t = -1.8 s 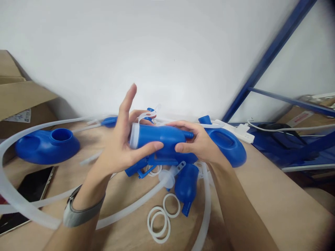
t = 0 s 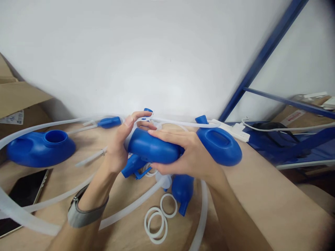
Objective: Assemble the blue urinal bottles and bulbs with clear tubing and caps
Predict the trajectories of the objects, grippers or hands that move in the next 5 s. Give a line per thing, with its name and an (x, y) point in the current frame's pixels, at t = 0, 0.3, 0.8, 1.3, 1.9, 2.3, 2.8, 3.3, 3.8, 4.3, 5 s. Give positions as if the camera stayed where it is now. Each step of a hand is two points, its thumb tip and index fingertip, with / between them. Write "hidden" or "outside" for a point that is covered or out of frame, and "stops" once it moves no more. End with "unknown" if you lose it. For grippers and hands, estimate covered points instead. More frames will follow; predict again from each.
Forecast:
blue bulb with handle and clear cap: (153, 147) (158, 150) (164, 150) (173, 166) (154, 143) (161, 147) (162, 148) (162, 150) stops
left hand: (131, 112)/(152, 115) (135, 116)/(156, 120) (139, 139)/(162, 126) (178, 150)/(178, 134) (142, 122)/(149, 125) (150, 127)/(157, 118) (154, 129)/(159, 127) (156, 133)/(158, 135) (151, 130)/(158, 127) (152, 129)/(160, 125) (156, 134)/(160, 134)
right hand: (151, 164)/(143, 134) (155, 169)/(147, 136) (162, 170)/(154, 135) (168, 142)/(153, 146) (153, 137)/(150, 131) (165, 120)/(155, 131) (164, 127)/(160, 115) (160, 128)/(157, 127) (161, 129)/(157, 117) (163, 131)/(161, 112) (164, 127)/(160, 115)

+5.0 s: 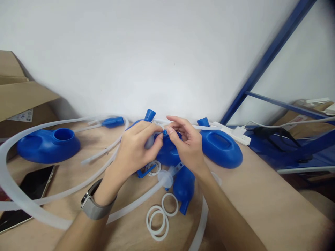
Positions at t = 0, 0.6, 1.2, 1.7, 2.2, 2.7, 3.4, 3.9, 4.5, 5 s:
blue bulb with handle and clear cap: (165, 150) (154, 147) (143, 169) (137, 181) (122, 190) stops
long clear tube with cap: (17, 198) (17, 198) (17, 198) (17, 198) (9, 206) (28, 170) (30, 167) (33, 162) (32, 162) (35, 160)
blue urinal bottle: (174, 160) (174, 160) (173, 151) (172, 150) (175, 149) (175, 149) (176, 151) stops
left hand: (160, 135)/(164, 135) (155, 146)/(154, 131) unknown
right hand: (168, 128)/(164, 117) (156, 144)/(151, 124) (170, 155)/(164, 135) (170, 166)/(165, 148) (169, 172)/(161, 169) (173, 135)/(167, 123) (173, 142)/(175, 138) stops

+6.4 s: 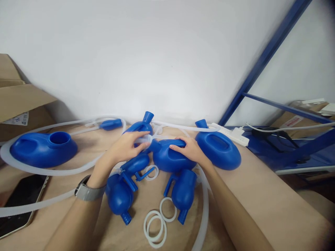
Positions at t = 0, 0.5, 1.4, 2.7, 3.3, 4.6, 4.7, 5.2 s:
long clear tube with cap: (27, 169) (27, 169) (9, 187) (65, 167) (34, 188) (36, 175) (35, 173) (37, 166)
left hand: (150, 142)/(151, 134) (148, 143)/(151, 133) (126, 130)/(122, 131) (156, 132)/(155, 134) (133, 134)/(133, 127) (149, 147)/(151, 134) (151, 149)/(152, 135) (146, 149)/(153, 140)

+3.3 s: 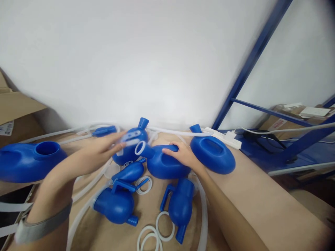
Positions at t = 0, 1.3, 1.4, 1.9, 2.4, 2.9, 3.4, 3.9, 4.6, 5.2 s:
long clear tube with cap: (13, 207) (16, 191) (16, 189) (18, 180) (22, 183) (35, 191) (28, 198) (37, 181) stops
left hand: (127, 141)/(127, 134) (144, 154)/(146, 141) (146, 156)/(147, 141) (141, 156)/(148, 146) (145, 155)/(149, 143) (149, 149)/(148, 141) (150, 150)/(144, 142) (154, 156)/(149, 138) (153, 160)/(152, 141) unknown

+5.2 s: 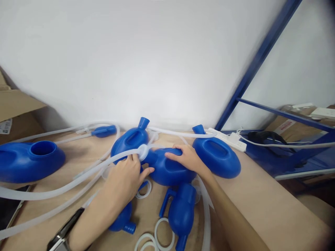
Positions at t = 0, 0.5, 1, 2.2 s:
long clear tube with cap: (28, 187) (29, 188) (35, 194) (32, 190)

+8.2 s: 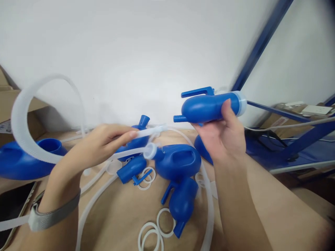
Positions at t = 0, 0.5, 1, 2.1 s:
blue bulb with handle and clear cap: (209, 108) (204, 108) (194, 112) (194, 118)
long clear tube with cap: (20, 115) (30, 123) (33, 122) (34, 119)
left hand: (139, 134)/(127, 148) (138, 130)/(141, 134) (147, 135)/(149, 131) (146, 135)/(148, 133)
right hand: (225, 96)/(212, 95) (215, 98)/(202, 96) (203, 105)/(200, 101) (206, 109)/(210, 89)

